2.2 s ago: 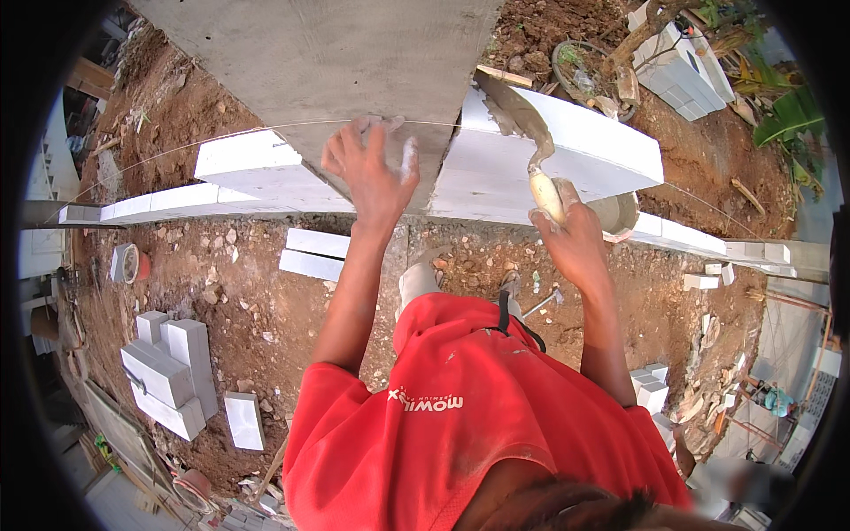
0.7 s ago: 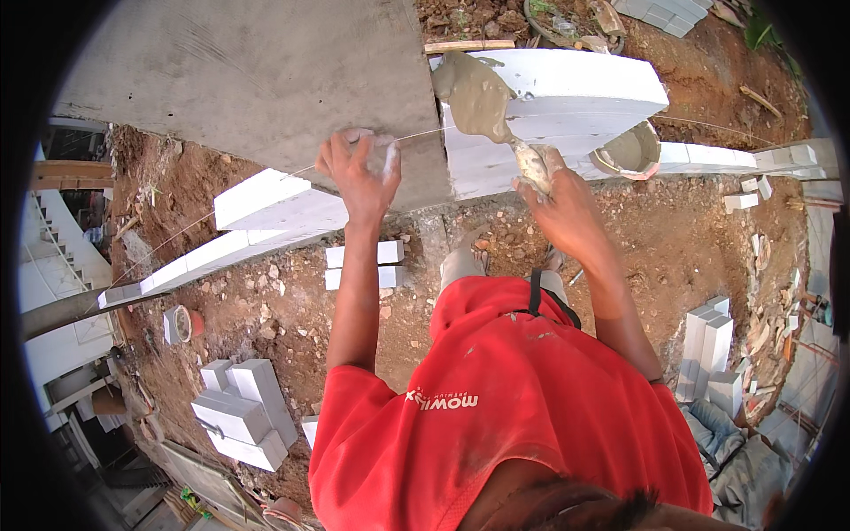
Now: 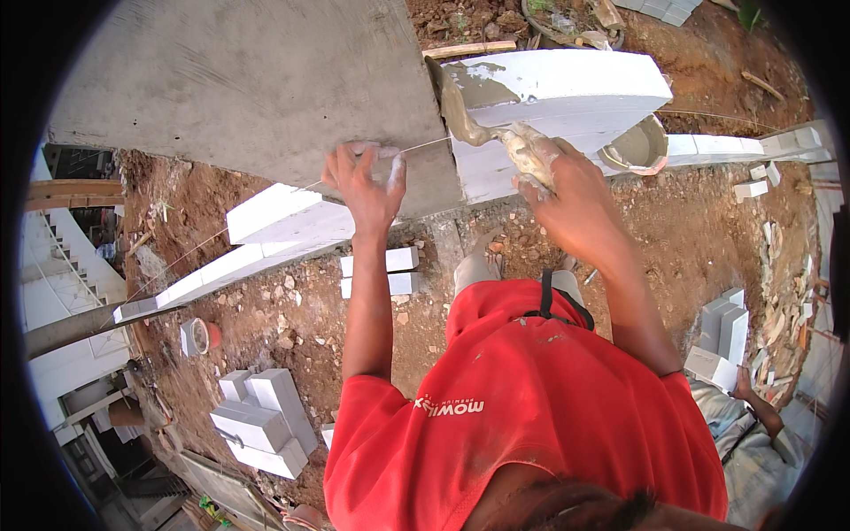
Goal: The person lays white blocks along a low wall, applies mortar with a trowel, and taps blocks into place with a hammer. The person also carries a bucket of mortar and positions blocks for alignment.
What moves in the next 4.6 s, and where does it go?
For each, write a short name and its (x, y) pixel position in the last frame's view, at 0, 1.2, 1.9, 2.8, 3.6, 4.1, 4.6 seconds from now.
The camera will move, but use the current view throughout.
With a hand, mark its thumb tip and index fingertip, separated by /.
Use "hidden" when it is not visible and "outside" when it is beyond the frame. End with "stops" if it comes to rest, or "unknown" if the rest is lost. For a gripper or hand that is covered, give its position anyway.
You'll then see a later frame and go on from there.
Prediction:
mortar trowel with wooden handle: (483, 133) (483, 126) (484, 123) (486, 126) (526, 199) (492, 165) (597, 160)
thin white guide string: (414, 147) (416, 145) (415, 152) (416, 149) (389, 118) stops
left hand: (400, 158)/(379, 149) (399, 161)/(382, 151) (407, 162)/(389, 153) (406, 160)/(388, 152) (373, 132)/(368, 126) (370, 127)/(359, 123) (366, 125)/(356, 122)
right hand: (528, 175)/(528, 129) (525, 172)/(530, 136) (529, 168)/(530, 122) (527, 172)/(531, 125) (550, 239)/(553, 228) (479, 202)/(492, 195) (601, 225)/(612, 210)

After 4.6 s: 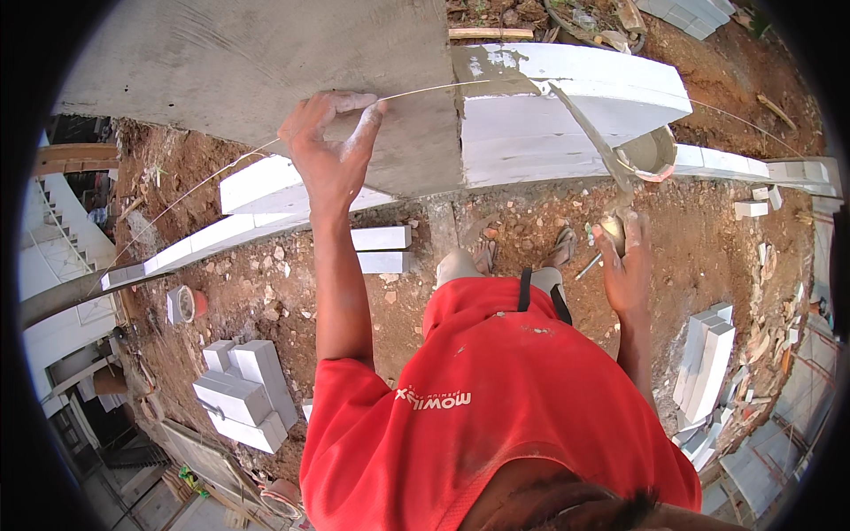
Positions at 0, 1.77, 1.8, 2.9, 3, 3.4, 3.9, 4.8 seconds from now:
mortar trowel with wooden handle: (608, 166) (535, 109) (539, 105) (481, 157) (484, 161) (473, 167) (484, 178) (655, 178)
thin white guide string: (396, 96) (412, 88) (412, 85) (382, 106) (385, 105) (385, 104) (384, 109) (378, 106)
left hand: (376, 104)/(365, 100) (389, 104)/(378, 98) (390, 103)/(378, 98) (370, 114)/(360, 105) (374, 111)/(363, 104) (371, 114)/(354, 106) (366, 119)/(357, 107) (315, 132)/(302, 134)
right hand: (605, 231)/(617, 218) (566, 144)/(579, 122) (572, 144)/(583, 122) (458, 186)/(464, 192) (460, 190)/(466, 196) (460, 179)/(464, 185) (471, 199)/(476, 206) (647, 184)/(647, 189)

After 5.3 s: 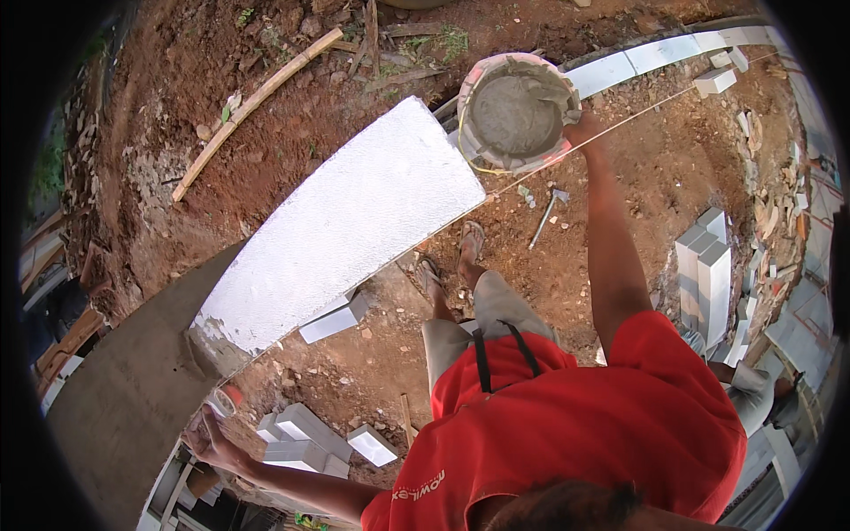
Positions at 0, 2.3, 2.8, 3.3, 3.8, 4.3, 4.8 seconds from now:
mortar trowel with wooden handle: (555, 98) (335, 259) (371, 254) (372, 231) (354, 252) (548, 283) (572, 232)
right hand: (564, 124)/(572, 120) (338, 280)/(349, 279) (358, 270)/(363, 273) (368, 249)/(376, 248) (361, 266)/(374, 271) (531, 299)/(533, 301) (551, 253)/(549, 256)

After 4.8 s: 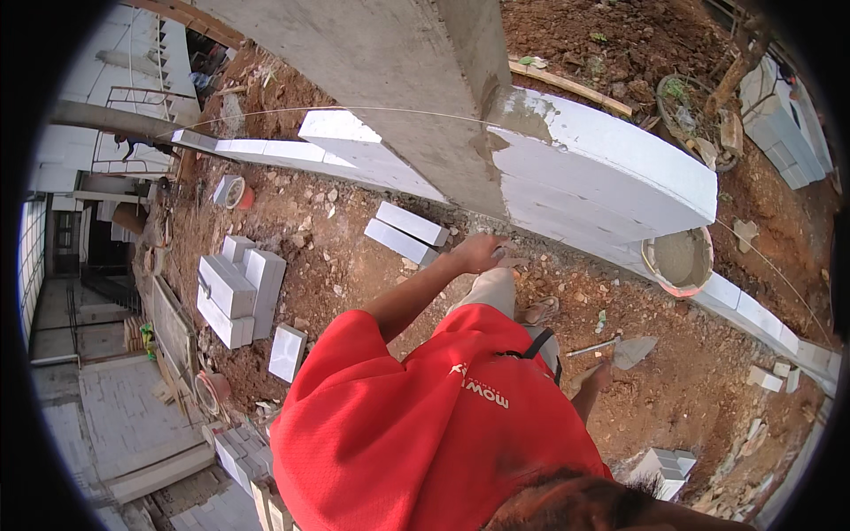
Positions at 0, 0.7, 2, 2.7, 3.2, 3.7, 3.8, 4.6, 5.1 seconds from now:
mortar trowel with wooden handle: (628, 354) (723, 303) (715, 280) (695, 255) (680, 265) (693, 308) (691, 318) (555, 291) (456, 275)
pink mortar bucket: (677, 259) (677, 259) (677, 259) (677, 259) (680, 247) (667, 263) (665, 276) (514, 312) (412, 294)
left hand: (498, 259)/(502, 250) (486, 250)/(488, 246) (496, 344)/(492, 340) (611, 254)/(602, 255) (651, 234)/(648, 244) (704, 276)/(684, 276) (704, 294)/(685, 294) (580, 323)/(563, 334) (458, 269)/(457, 287)
right hand: (604, 356)/(599, 358) (709, 286)/(702, 281) (694, 279)/(690, 288) (681, 283)/(691, 283) (670, 291)/(675, 295) (691, 326)/(691, 334) (688, 326)/(688, 333) (574, 305)/(581, 300) (471, 282)/(480, 276)

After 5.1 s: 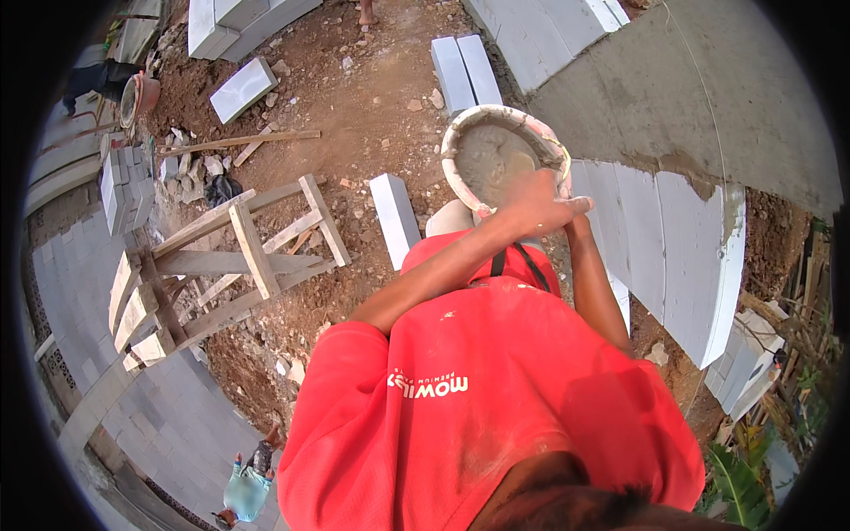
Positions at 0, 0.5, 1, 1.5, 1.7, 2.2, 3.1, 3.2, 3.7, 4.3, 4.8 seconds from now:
mortar trowel with wooden handle: (525, 173) (492, 99) (484, 64) outside outside (615, 48) outside outside outside outside outside
pink mortar bucket: (505, 162) (478, 55) outside outside outside outside outside outside outside outside outside
left hand: (587, 207)/(553, 206) (530, 65)/(513, 86) outside outside outside outside outside outside outside outside outside
right hand: (534, 195)/(538, 195) (518, 129)/(511, 139) (496, 66)/(495, 82) outside outside/(587, 7) (597, 43)/(616, 56) outside outside outside outside outside

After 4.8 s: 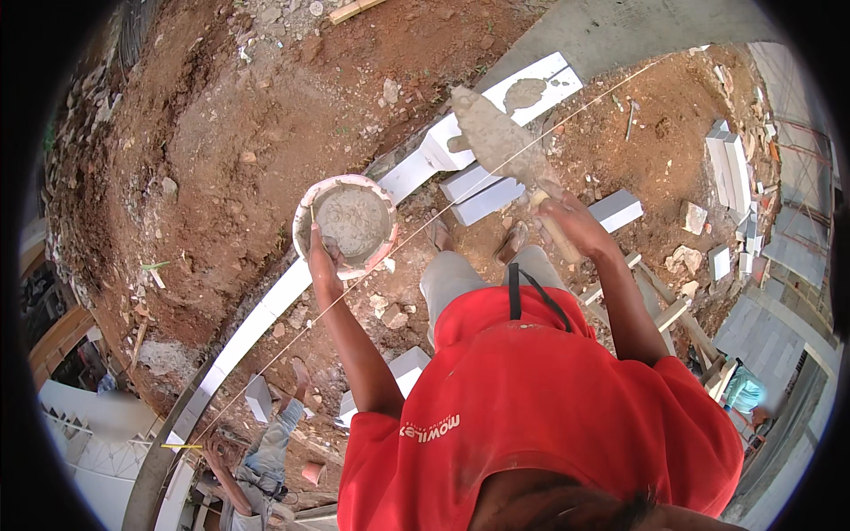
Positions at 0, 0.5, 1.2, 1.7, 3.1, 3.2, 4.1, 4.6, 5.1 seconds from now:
mortar trowel with wooden handle: (511, 153) (581, 111) (503, 155) (522, 129) (406, 236) (401, 234) (396, 225) (396, 225) hidden
pink mortar bucket: (345, 226) (349, 225) (347, 223) (349, 229) (359, 224) (359, 222) (389, 231) stops
left hand: (312, 222)/(327, 236) (319, 220)/(328, 237) (310, 220)/(319, 234) (319, 221)/(328, 236) (311, 257)/(326, 260) (310, 259)/(325, 261) (556, 359)/(558, 356) (558, 332)/(560, 330) (504, 323)/(506, 321)
right hand: (534, 202)/(524, 199) (563, 135)/(575, 140) (485, 206)/(502, 195) (503, 184)/(520, 174) (430, 254)/(434, 236) (414, 255)/(421, 238) (522, 204)/(527, 197) (482, 217)/(463, 190) (491, 209)/(475, 191)

